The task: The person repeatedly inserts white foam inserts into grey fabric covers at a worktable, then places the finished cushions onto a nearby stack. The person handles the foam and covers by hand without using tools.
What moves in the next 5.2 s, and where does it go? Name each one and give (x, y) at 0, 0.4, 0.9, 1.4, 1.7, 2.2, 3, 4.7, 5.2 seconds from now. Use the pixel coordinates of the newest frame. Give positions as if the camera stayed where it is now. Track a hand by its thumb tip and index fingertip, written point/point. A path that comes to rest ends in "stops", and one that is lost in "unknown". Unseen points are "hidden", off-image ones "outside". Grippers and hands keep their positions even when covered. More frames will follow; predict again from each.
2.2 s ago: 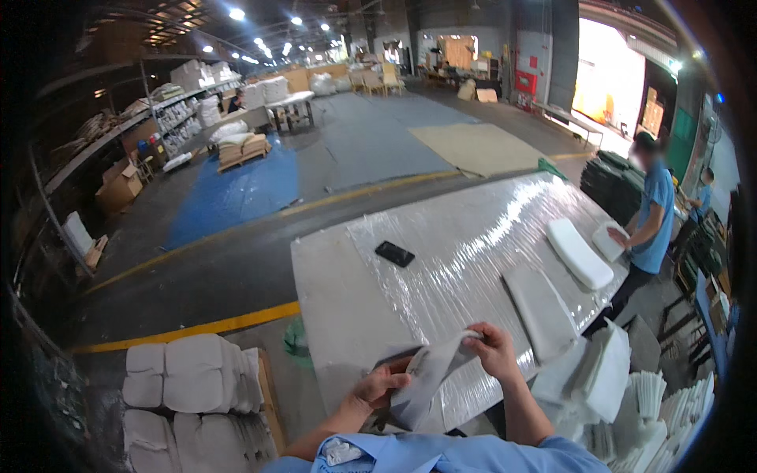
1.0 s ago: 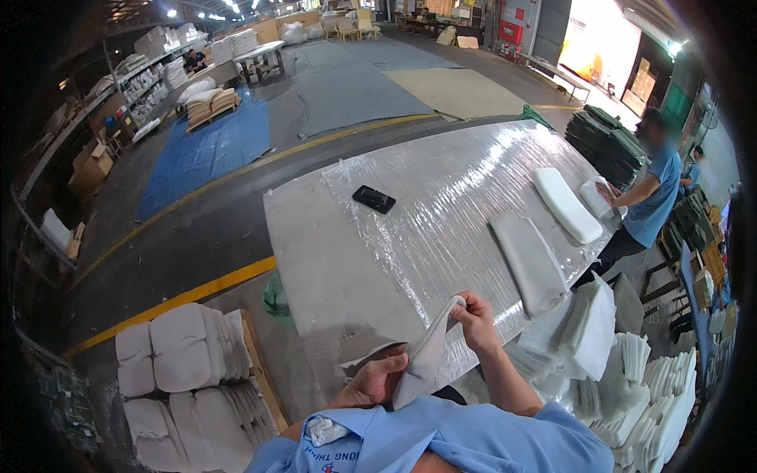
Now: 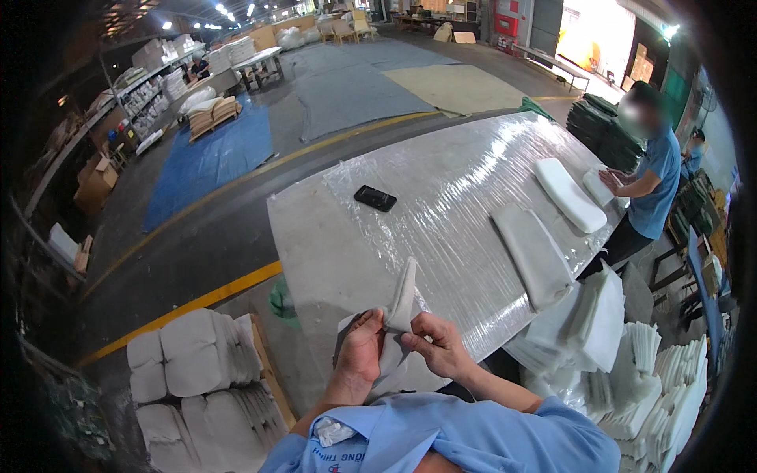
grey fabric cover: (395, 331) (403, 340) (398, 338) (407, 335) (402, 331) (398, 310) (395, 332) (380, 316) (380, 310)
left hand: (375, 310)/(385, 311) (373, 356)/(390, 339) (356, 353)/(367, 326) (352, 346)/(358, 319) (348, 346)/(350, 322) (334, 331)/(369, 318) (336, 312)/(372, 307) (332, 317)/(348, 278) (330, 311)/(340, 268)
right hand: (404, 340)/(412, 340) (441, 297)/(431, 284) (442, 292)/(436, 294) (452, 292)/(445, 296) (448, 284)/(441, 290) (470, 255)/(464, 263) (431, 258)/(421, 253) (432, 271)/(425, 276) (433, 268)/(427, 273)

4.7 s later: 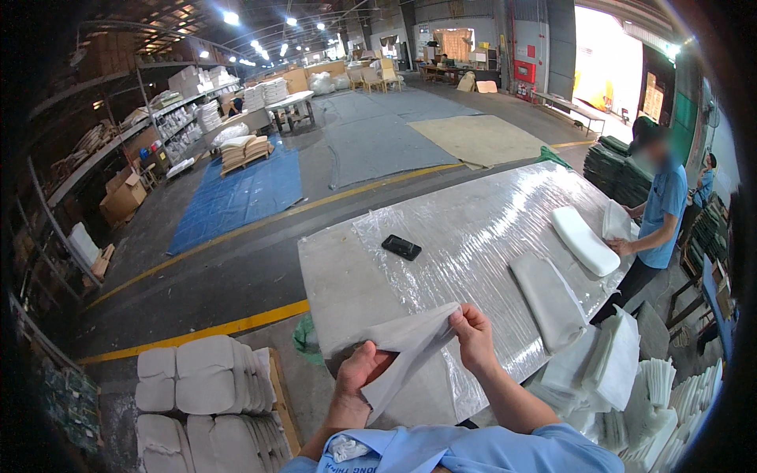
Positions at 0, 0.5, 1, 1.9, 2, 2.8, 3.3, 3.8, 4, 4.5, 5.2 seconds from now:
grey fabric cover: (405, 349) (405, 343) (410, 340) (414, 340) (411, 340) (415, 344) (354, 271) (399, 326) (396, 332) (371, 327) (464, 203)
white foam insert: (616, 223) (616, 223) (616, 223) (616, 223) (616, 223) (616, 223) (616, 223) (616, 223) (616, 223) (616, 223) (587, 235)
left hand: (363, 345)/(379, 313) (362, 339)/(373, 304) (364, 351)/(383, 318) (400, 368)/(402, 335) (401, 371)/(403, 338) (363, 369)/(376, 329) (312, 293)/(333, 270) (407, 356)/(415, 353) (390, 368)/(396, 369) (311, 329)/(318, 328) (426, 148)/(430, 160)
right hand: (453, 312)/(446, 316) (454, 309)/(448, 314) (459, 307)/(452, 311) (469, 301)/(463, 305) (469, 300)/(463, 305) (466, 309)/(457, 308) (476, 335)/(469, 333) (480, 369)/(473, 371) (500, 367)/(495, 370) (552, 347)/(550, 352) (555, 304)/(556, 305)

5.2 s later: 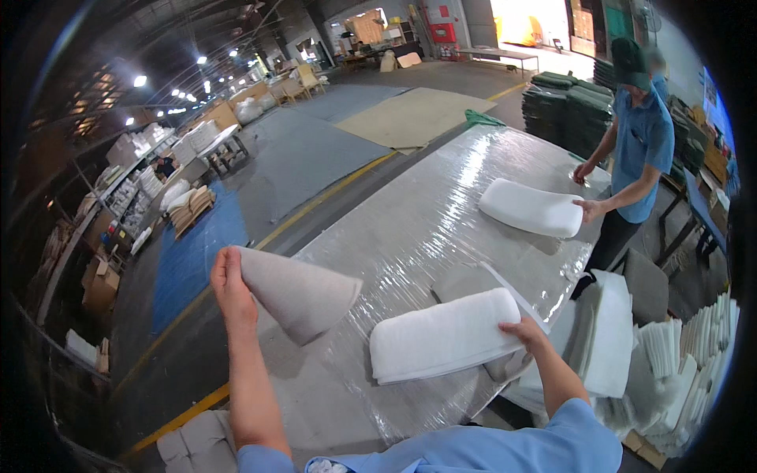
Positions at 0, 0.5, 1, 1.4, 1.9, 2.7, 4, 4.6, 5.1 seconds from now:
grey fabric cover: (299, 292) (358, 316) (353, 334) (353, 334) (353, 334) (357, 325) (306, 404) (304, 415) (352, 435)
white foam insert: (446, 336) (401, 452) outside (299, 467) (331, 450) (347, 456) (336, 461) stops
left hand: (232, 250)/(244, 259) (306, 313)/(316, 313) (305, 414)/(326, 418) (238, 441)/(255, 439) (267, 453)/(265, 445) outside/(325, 452) (242, 402)/(265, 390) (244, 448)/(251, 420) (309, 449)/(332, 438)
right hand: (498, 326)/(504, 321) (533, 384)/(534, 367) (470, 463)/(473, 442) (406, 449)/(404, 429) (409, 436)/(407, 418) (372, 309)/(377, 297) (346, 391)/(339, 375) (355, 381)/(353, 376) (438, 374)/(434, 361)

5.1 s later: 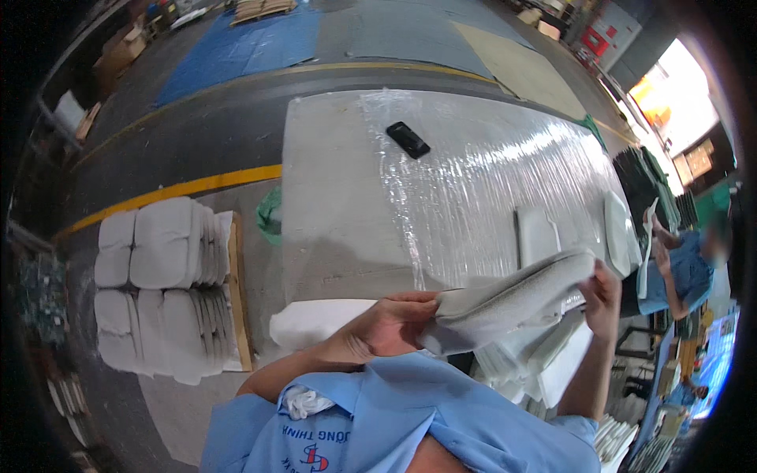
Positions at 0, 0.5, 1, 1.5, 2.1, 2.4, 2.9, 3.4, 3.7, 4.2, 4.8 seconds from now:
grey fabric cover: (509, 302) (433, 320) (413, 313) (398, 320) (356, 302) (343, 302) (340, 305) (360, 310) (353, 310) (318, 331) (337, 358)
left hand: (429, 301)/(457, 297) (361, 298)/(376, 293) (318, 299)/(328, 296) (326, 326)/(343, 320) (276, 320)/(288, 321) (283, 316)/(287, 318) (298, 324)/(285, 298) (296, 325)/(299, 308) (295, 321)/(297, 306) (262, 322)/(267, 308) (319, 257)/(340, 266)
right hand: (576, 282)/(576, 270) (404, 235)/(390, 235) (341, 300)/(358, 299) (313, 319)/(327, 322) (285, 301)/(287, 300) (279, 306)/(275, 306) (314, 273)/(318, 272) (470, 338)/(460, 323) (447, 328)/(454, 309) (392, 400)/(401, 393) (364, 414)/(369, 411)

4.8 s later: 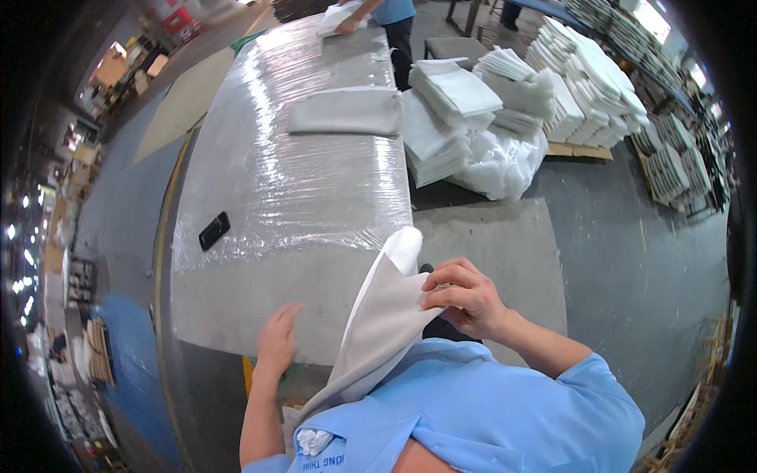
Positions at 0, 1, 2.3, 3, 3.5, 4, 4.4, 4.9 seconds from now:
grey fabric cover: (378, 329) (395, 337) (382, 345) (378, 343) (378, 339) (374, 334) (369, 319) (369, 297)
white foam insert: (400, 251) (400, 251) (400, 251) (400, 251) (400, 251) (400, 251) (397, 240) (403, 232)
left hand: (294, 332)/(303, 312) (380, 286)/(391, 284) (393, 296)/(396, 296) (398, 303)/(394, 298) (403, 295)/(401, 288) (400, 291)/(386, 286) (402, 267)/(412, 253) (407, 253)/(415, 236)
right hand: (440, 308)/(428, 305) (406, 283)/(388, 295) (409, 317)/(399, 315) (402, 310)/(412, 292) (405, 306)/(395, 303) (411, 288)/(406, 295) (415, 270)/(414, 273) (416, 243)/(407, 235)

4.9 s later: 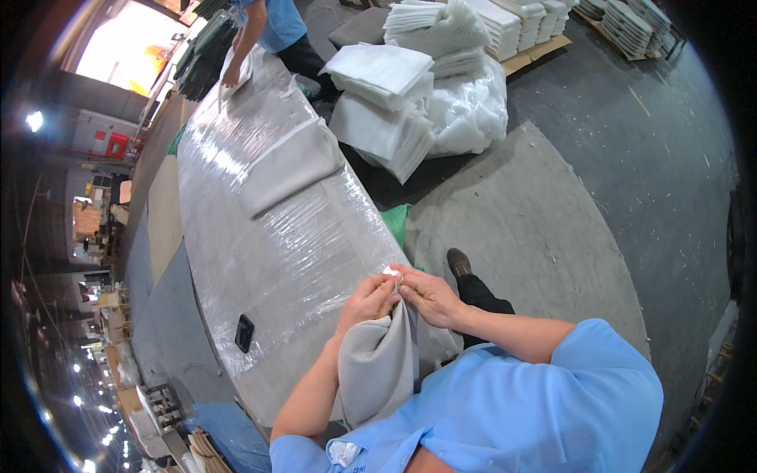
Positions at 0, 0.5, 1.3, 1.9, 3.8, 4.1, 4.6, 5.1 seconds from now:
grey fabric cover: (381, 361) (383, 337) (420, 336) (442, 342) (429, 346) (408, 367) (337, 355) (334, 336)
white foam insert: (390, 272) hidden hidden (407, 312) hidden hidden hidden hidden
left hand: (398, 299)/(399, 279) (390, 276)/(389, 273) (440, 274)/(438, 280) (451, 265)/(447, 272) (382, 351)/(381, 356) (382, 375)/(385, 378) (352, 391)/(353, 385) (291, 329)/(299, 320)
right hand: (401, 288)/(391, 282) (397, 267)/(397, 273) (447, 276)/(437, 286) (446, 262)/(442, 281) (439, 250)/(433, 268) (420, 331)/(384, 310) (357, 339)/(338, 324) (374, 379)/(357, 347)

